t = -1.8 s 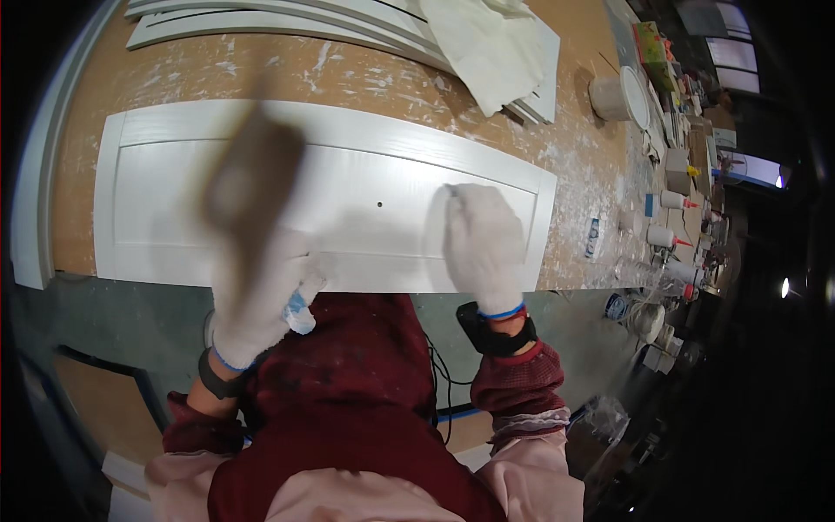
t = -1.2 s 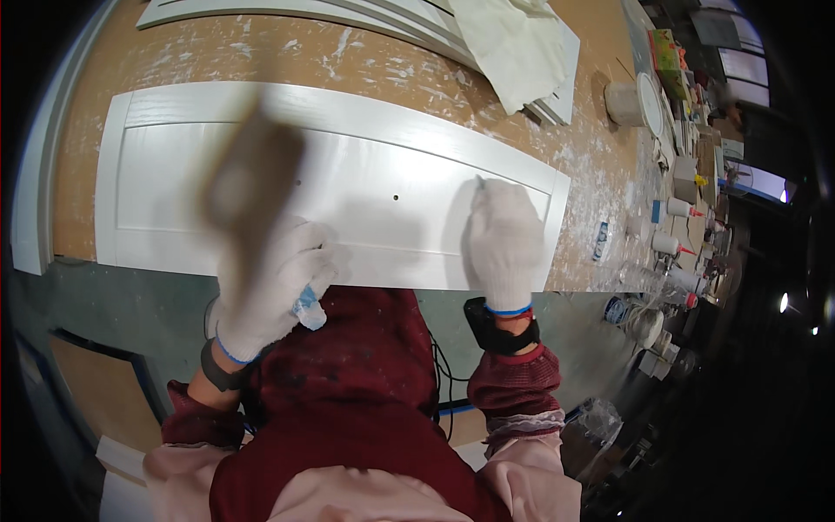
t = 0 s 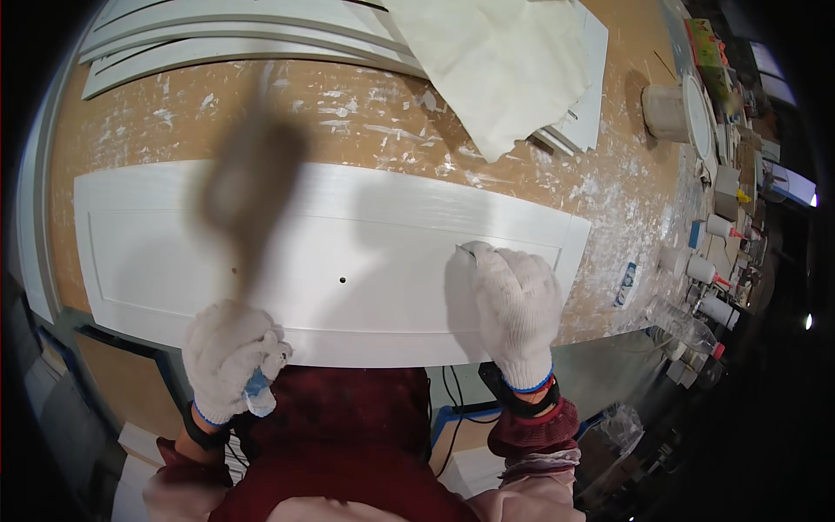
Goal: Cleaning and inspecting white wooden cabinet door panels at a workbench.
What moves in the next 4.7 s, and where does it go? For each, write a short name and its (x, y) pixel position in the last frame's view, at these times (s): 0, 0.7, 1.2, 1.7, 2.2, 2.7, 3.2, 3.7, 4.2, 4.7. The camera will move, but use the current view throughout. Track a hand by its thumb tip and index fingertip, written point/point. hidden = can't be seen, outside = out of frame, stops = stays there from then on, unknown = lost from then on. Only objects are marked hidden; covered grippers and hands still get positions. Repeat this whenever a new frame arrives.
white cabinet door panel: (307, 271) (302, 262) (290, 265) (295, 270) (300, 277) (313, 296) (310, 275) (308, 260) (304, 259) (297, 261)
metal scraper blade: (463, 249) (495, 264) (566, 260) (553, 248) (524, 185) stops
blue-wrapped filler stick: (258, 390) (273, 382) (240, 385) (186, 399) (195, 384) (188, 385) (195, 369) (197, 356) (198, 346) (190, 364)
clear plastic bottle with red cap: (681, 328) (681, 328) (681, 328) (681, 328) (681, 328) (681, 328) (681, 328) (681, 328) (679, 319) (595, 332)
left hand: (272, 343)/(260, 344) (285, 346)/(279, 338) (268, 357)/(252, 352) (212, 353)/(189, 348) (233, 347)/(204, 336) (203, 340)/(190, 330) (201, 320)/(192, 315) (207, 307)/(198, 312) (206, 305)/(198, 314) (196, 326)/(188, 327)
right hand: (479, 272)/(471, 248) (497, 283)/(501, 259) (558, 278)/(563, 255) (558, 268)/(564, 244) (563, 211)/(543, 172) (587, 283)/(602, 255) (552, 315)/(567, 295) (679, 317)/(669, 334) (673, 305)/(688, 320) (585, 312)/(607, 286)

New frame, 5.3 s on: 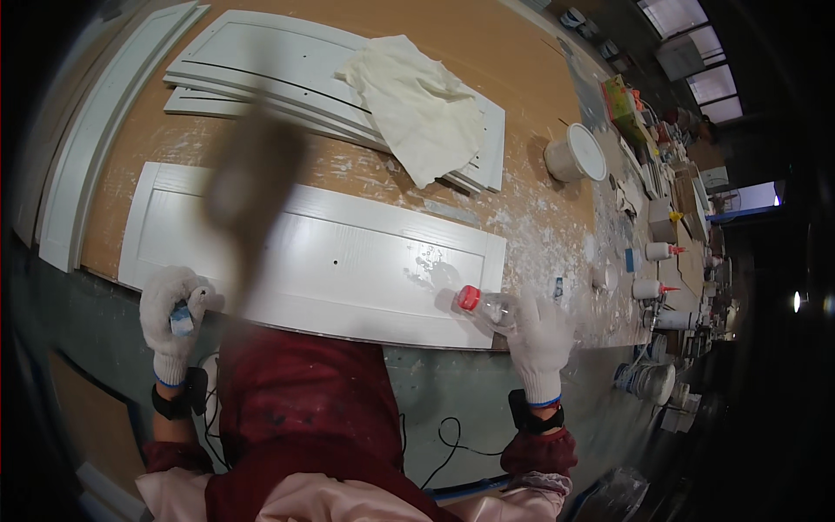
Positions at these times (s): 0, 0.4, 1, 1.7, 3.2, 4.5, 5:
blue-wrapped filler stick: (181, 320) (178, 325) (220, 314) (252, 311) (255, 330) (250, 318) (247, 321)
cream wiping cloth: (414, 107) (414, 107) (414, 107) (414, 107) (460, 275) (417, 257) (472, 280)
clear plastic bottle with red cap: (502, 311) (521, 316) (631, 327) stops
left hand: (199, 291)/(190, 289) (199, 292)/(190, 285) (240, 287)/(231, 282) (263, 287)/(250, 282) (260, 300)/(252, 284) (254, 286)/(246, 281) (251, 286)/(246, 284)
right hand: (516, 317)/(523, 288) (520, 326)/(536, 297) (623, 317)/(635, 321) (419, 122)/(425, 73) (422, 270)/(431, 266) (377, 252)/(380, 253) (447, 253)/(459, 259)

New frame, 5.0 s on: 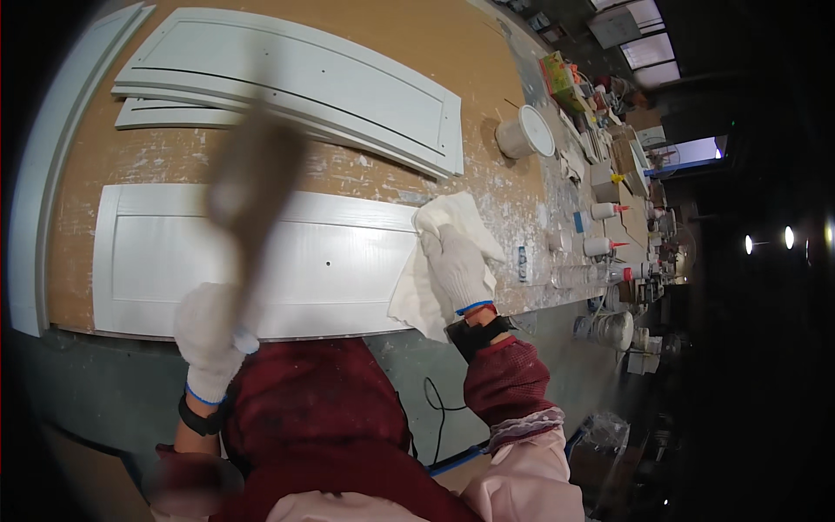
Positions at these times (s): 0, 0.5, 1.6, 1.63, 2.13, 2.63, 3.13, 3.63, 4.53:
white cabinet door panel: (292, 262) (291, 258) (298, 263) (297, 262) (327, 246) (306, 262) (303, 262) (284, 262) (244, 262)
cream wiping cloth: (444, 258) (392, 232) (455, 265) (457, 269) (333, 306) (427, 290) (466, 297) (456, 302) (407, 268)
left hand: (239, 304)/(235, 302) (241, 303)/(234, 298) (253, 335)/(245, 314) (254, 338)/(246, 315) (247, 331)/(253, 309) (255, 337)/(243, 309) (252, 336)/(240, 309) (236, 340)/(222, 317) (158, 318)/(148, 299)
right hand: (420, 237)/(429, 241) (379, 204)/(375, 197) (437, 249)/(435, 239) (438, 258)/(435, 247) (291, 333)/(292, 329) (388, 313)/(386, 303) (443, 285)/(446, 276) (440, 289)/(441, 275) (403, 317)/(392, 301)

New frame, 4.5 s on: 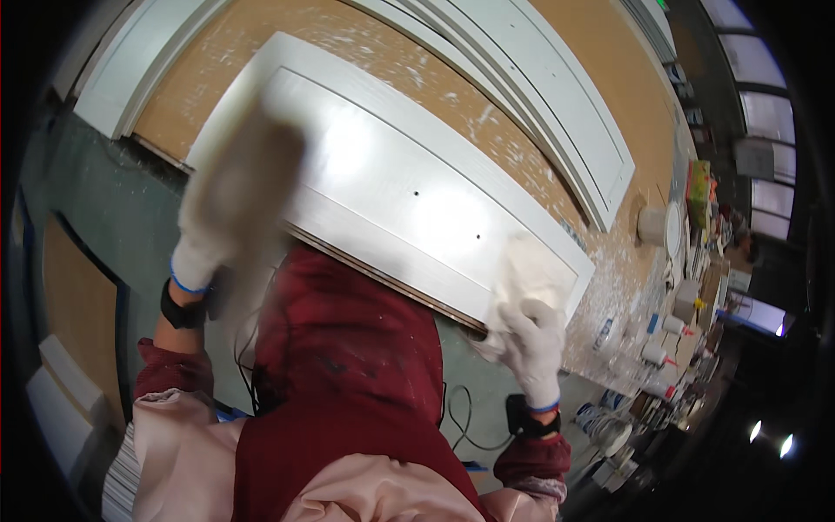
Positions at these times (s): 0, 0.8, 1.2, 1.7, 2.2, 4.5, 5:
white cabinet door panel: (424, 202) (355, 150) (363, 172) (275, 190) (370, 158) (342, 160) (412, 203)
blue-wrapped filler stick: hidden (200, 148) (198, 149) (220, 250) (395, 296) (380, 291) (352, 288)
cream wiping cloth: (526, 287) (411, 215) (495, 268) (376, 119) (401, 78) (343, 112) (551, 274)
left hand: (284, 198)/(284, 173) (230, 127)/(233, 116) (231, 130)/(237, 119) (245, 226)/(235, 211) (396, 256)/(404, 236) (390, 270)/(397, 249) (373, 272)/(377, 246)
right hand: (502, 327)/(504, 309) (403, 282)/(380, 260) (468, 319)/(459, 300) (353, 64)/(351, 43) (358, 33)/(341, 18) (320, 142)/(305, 124) (530, 279)/(532, 255)

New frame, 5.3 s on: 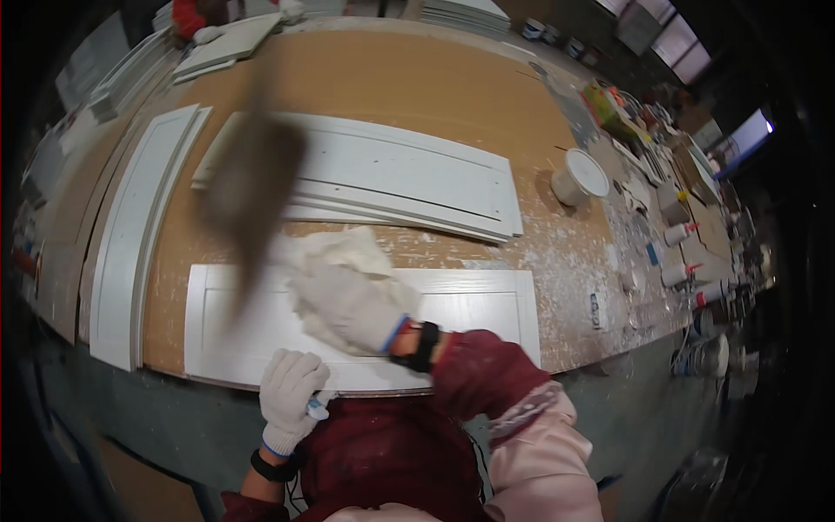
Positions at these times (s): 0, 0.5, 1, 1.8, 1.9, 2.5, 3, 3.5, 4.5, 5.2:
white cabinet door panel: (385, 326) (350, 331) (346, 324) (346, 324) (346, 324) (359, 320) (359, 323) (360, 321) (362, 321) (353, 346)
blue-wrapped filler stick: (316, 408) (314, 409) (318, 402) (486, 410) (521, 408) (529, 388) (527, 389) (525, 386) (553, 357) (556, 290)
cream wiping cloth: (346, 277) (477, 290) (465, 142) (485, 163) stops
left hand: (334, 394)/(320, 377) (331, 391)/(313, 374) (354, 404)/(334, 359) (458, 446)/(465, 406) (442, 435)/(454, 394) (413, 395)/(423, 357) (415, 396)/(425, 356) (419, 394)/(423, 356) (415, 394)/(426, 356) (410, 415)/(420, 373)
right hand: (312, 304)/(302, 285) (460, 281)/(450, 276) (456, 227)/(472, 174) (481, 420)/(497, 388) (509, 417)/(523, 394) (524, 397)/(542, 374) (519, 396)/(538, 373) (519, 394)/(535, 370) (548, 364)/(563, 343) (552, 293)/(556, 275)

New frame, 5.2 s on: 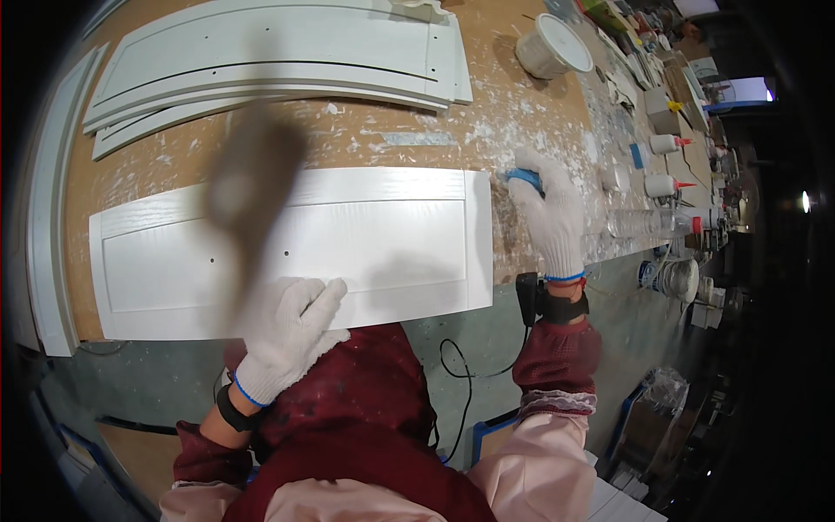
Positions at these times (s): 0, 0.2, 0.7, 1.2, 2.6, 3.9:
blue-wrapped filler stick: (522, 177) (512, 165) (506, 159) (498, 162) (486, 158) (484, 156)
right hand: (515, 182)/(522, 159) (505, 172)/(506, 147) (501, 169)/(494, 141) (494, 168)/(488, 146) (480, 165)/(477, 143) (468, 161)/(479, 145)

